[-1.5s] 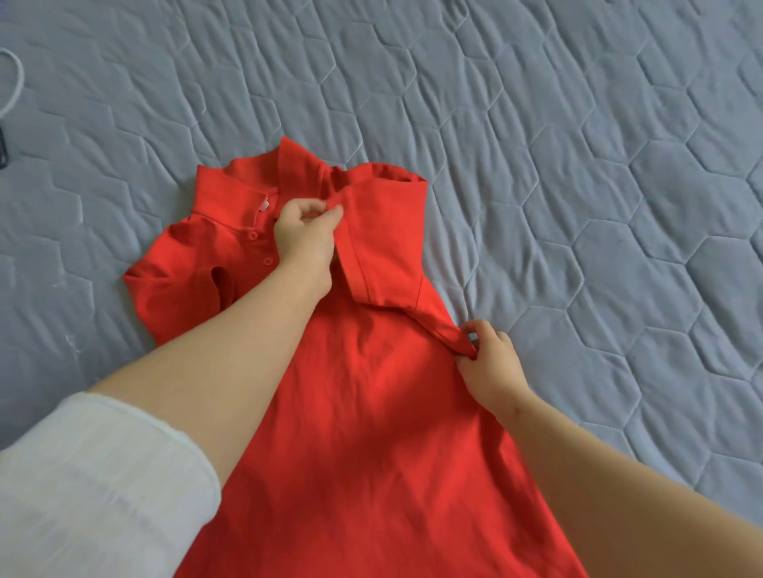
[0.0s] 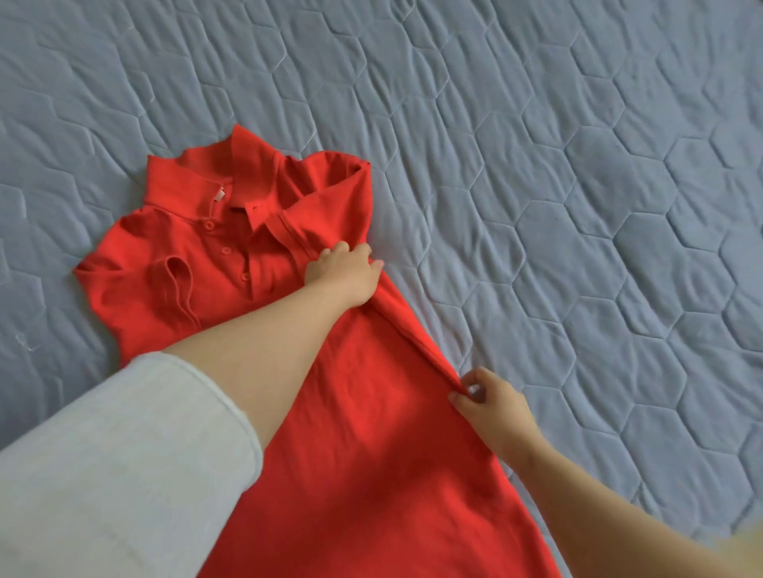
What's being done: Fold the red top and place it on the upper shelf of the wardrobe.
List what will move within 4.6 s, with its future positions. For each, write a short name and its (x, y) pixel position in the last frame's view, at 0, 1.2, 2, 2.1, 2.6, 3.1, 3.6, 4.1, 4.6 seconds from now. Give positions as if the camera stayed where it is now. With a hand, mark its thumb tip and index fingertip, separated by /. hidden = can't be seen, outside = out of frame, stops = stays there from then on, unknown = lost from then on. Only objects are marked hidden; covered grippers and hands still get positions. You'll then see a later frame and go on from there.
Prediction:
red polo top: (328, 399) (199, 434) (164, 472) (170, 462) (181, 440) (141, 482) (161, 465) (172, 447) (167, 457)
left hand: (377, 257)/(363, 248) (160, 389)/(119, 350) outside outside outside outside outside outside outside
right hand: (448, 392)/(458, 389) (218, 542)/(230, 486) outside outside outside outside outside outside outside

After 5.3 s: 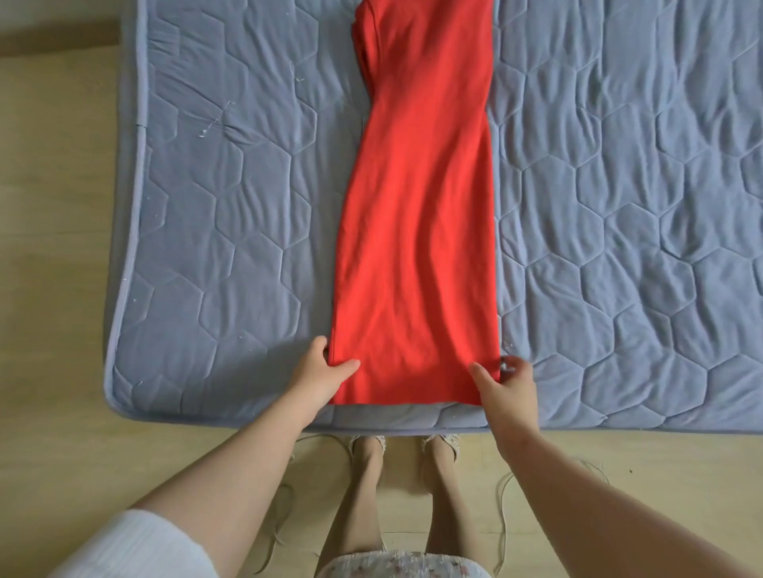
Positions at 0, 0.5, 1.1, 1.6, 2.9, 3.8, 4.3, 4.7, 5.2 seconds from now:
red polo top: (423, 191) (420, 210) (417, 399) (427, 318) (434, 198) (433, 201) (446, 202) stops
left hand: (357, 360)/(338, 345) (337, 380)/(335, 375) outside (284, 395)/(261, 422) (378, 278)/(368, 263) (374, 236)/(368, 229) (377, 190)/(372, 179) (408, 194)/(393, 218) (402, 177)/(399, 185)
right hand: (474, 366)/(491, 363) (495, 399)/(486, 409) outside (586, 504)/(601, 515) (492, 276)/(486, 284) (490, 229)/(490, 235) (507, 190)/(512, 186) (468, 179)/(471, 187) (473, 183)/(480, 184)

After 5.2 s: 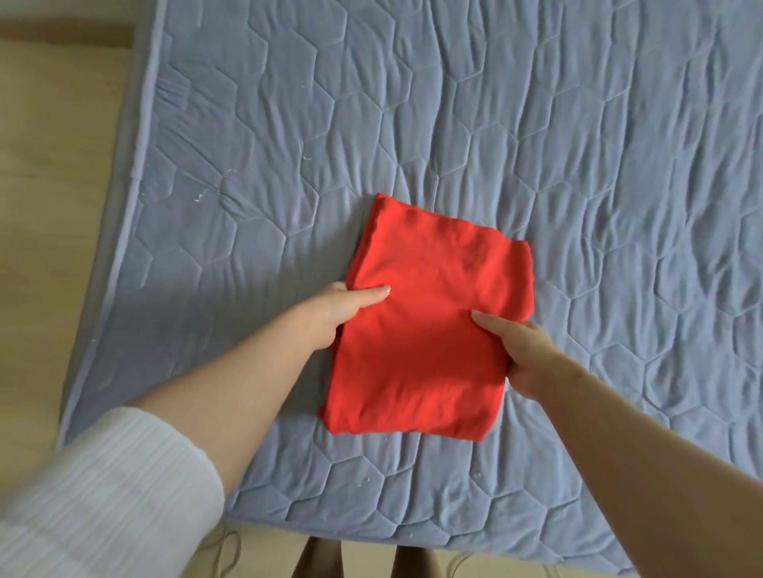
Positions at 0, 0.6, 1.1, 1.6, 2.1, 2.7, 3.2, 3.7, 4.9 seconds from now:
red polo top: (429, 324) (408, 353) (407, 354) (398, 361) (397, 363) (141, 383) hidden hidden hidden
left hand: (393, 292)/(389, 296) (342, 361)/(344, 361) (336, 348)/(336, 338) (392, 379)/(390, 331) (350, 361)/(333, 327) outside unknown
right hand: (463, 314)/(471, 313) (463, 373)/(469, 378) (459, 373)/(459, 360) (407, 379)/(421, 337) (422, 367)/(457, 337) (281, 320)/(259, 309) unknown

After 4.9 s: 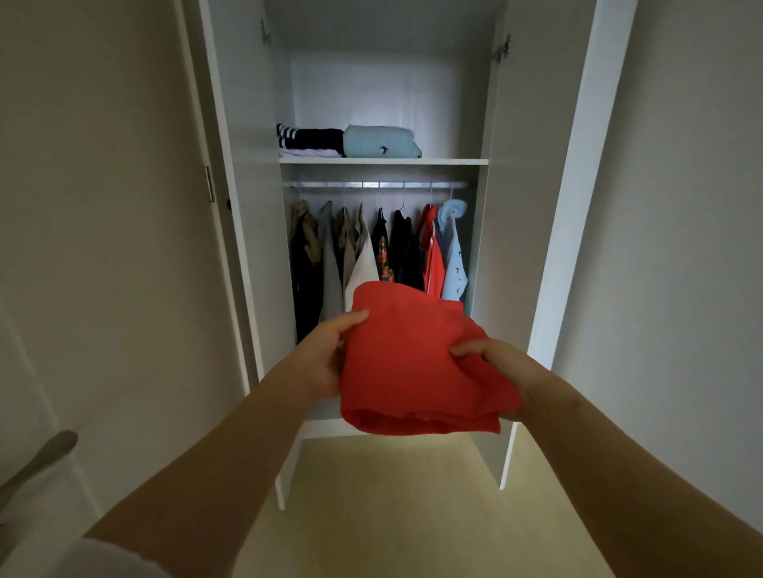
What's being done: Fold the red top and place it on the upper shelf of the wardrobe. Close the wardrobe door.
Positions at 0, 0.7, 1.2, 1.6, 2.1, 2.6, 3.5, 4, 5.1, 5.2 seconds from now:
red polo top: (417, 360) (408, 238) (426, 180) (440, 147) (446, 153) (451, 157) (433, 156) (441, 152) stops
left hand: (378, 320)/(382, 329) (385, 213)/(384, 222) (411, 161)/(411, 166) (418, 131)/(419, 134) (419, 136)/(418, 136) (416, 140)/(416, 142) (415, 142)/(415, 146) (409, 136)/(414, 139) (353, 173)/(359, 170) (329, 173)/(332, 165)
right hand: (442, 354)/(446, 354) (410, 218)/(408, 217) (433, 168)/(428, 166) (438, 141)/(435, 141) unknown

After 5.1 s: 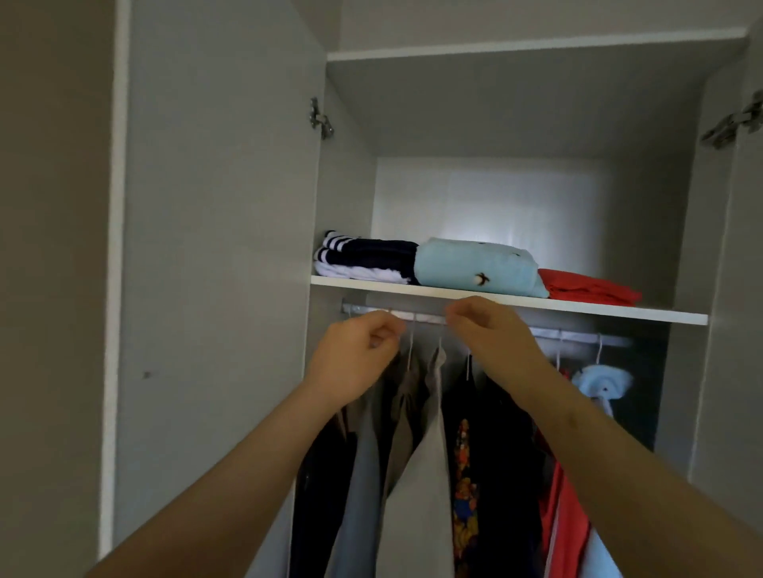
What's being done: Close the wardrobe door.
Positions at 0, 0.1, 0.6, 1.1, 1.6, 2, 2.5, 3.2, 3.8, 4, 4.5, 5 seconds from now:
white wardrobe door with black knob: (215, 286) (215, 286) (161, 264) (180, 271) (270, 278) (355, 287) (389, 289) (385, 299) (448, 294) stops
white wardrobe door with black knob: (737, 310) (737, 310) (737, 310) (737, 310) (737, 310) (737, 310) (737, 310) (737, 310) (737, 310) (737, 310) outside outside
left hand: (390, 337)/(405, 330) (330, 332)/(342, 315) (138, 329)/(93, 252) (158, 344)/(144, 316) (318, 391)/(276, 318) (437, 387)/(404, 324) (473, 381)/(453, 333) (485, 370)/(464, 316) (645, 396)/(653, 351) outside outside outside
right hand: (446, 310)/(439, 318) (389, 308)/(380, 317) (220, 318)/(213, 313) (221, 326)/(211, 323) (332, 340)/(319, 336) (455, 361)/(446, 362) (514, 380)/(507, 375) (525, 375)/(519, 371) (700, 402)/(679, 393) outside outside outside

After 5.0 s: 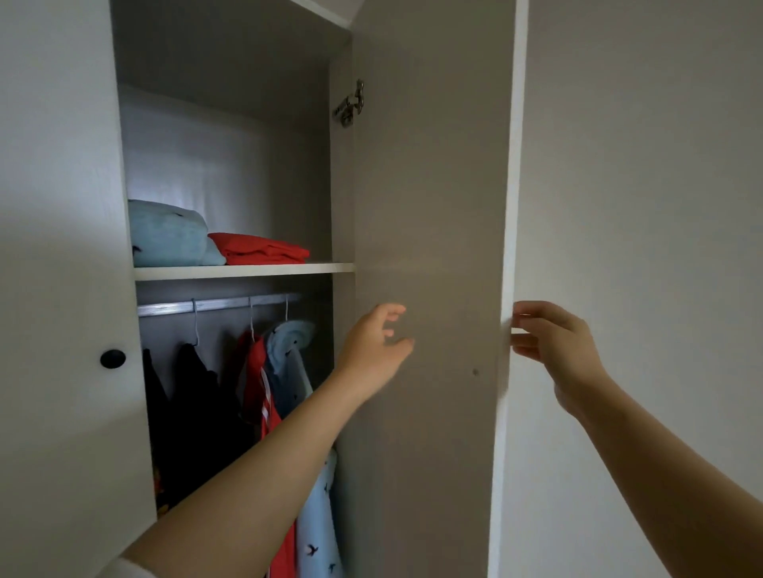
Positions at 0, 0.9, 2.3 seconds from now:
white wardrobe door with black knob: (66, 286) (66, 286) outside
white wardrobe door with black knob: (435, 280) (271, 281) (273, 285)
left hand: (410, 334)/(407, 303) (106, 348)/(121, 315) (98, 383)/(98, 305)
right hand: (522, 320)/(506, 311) (207, 366)/(191, 375) (163, 357)/(158, 340)

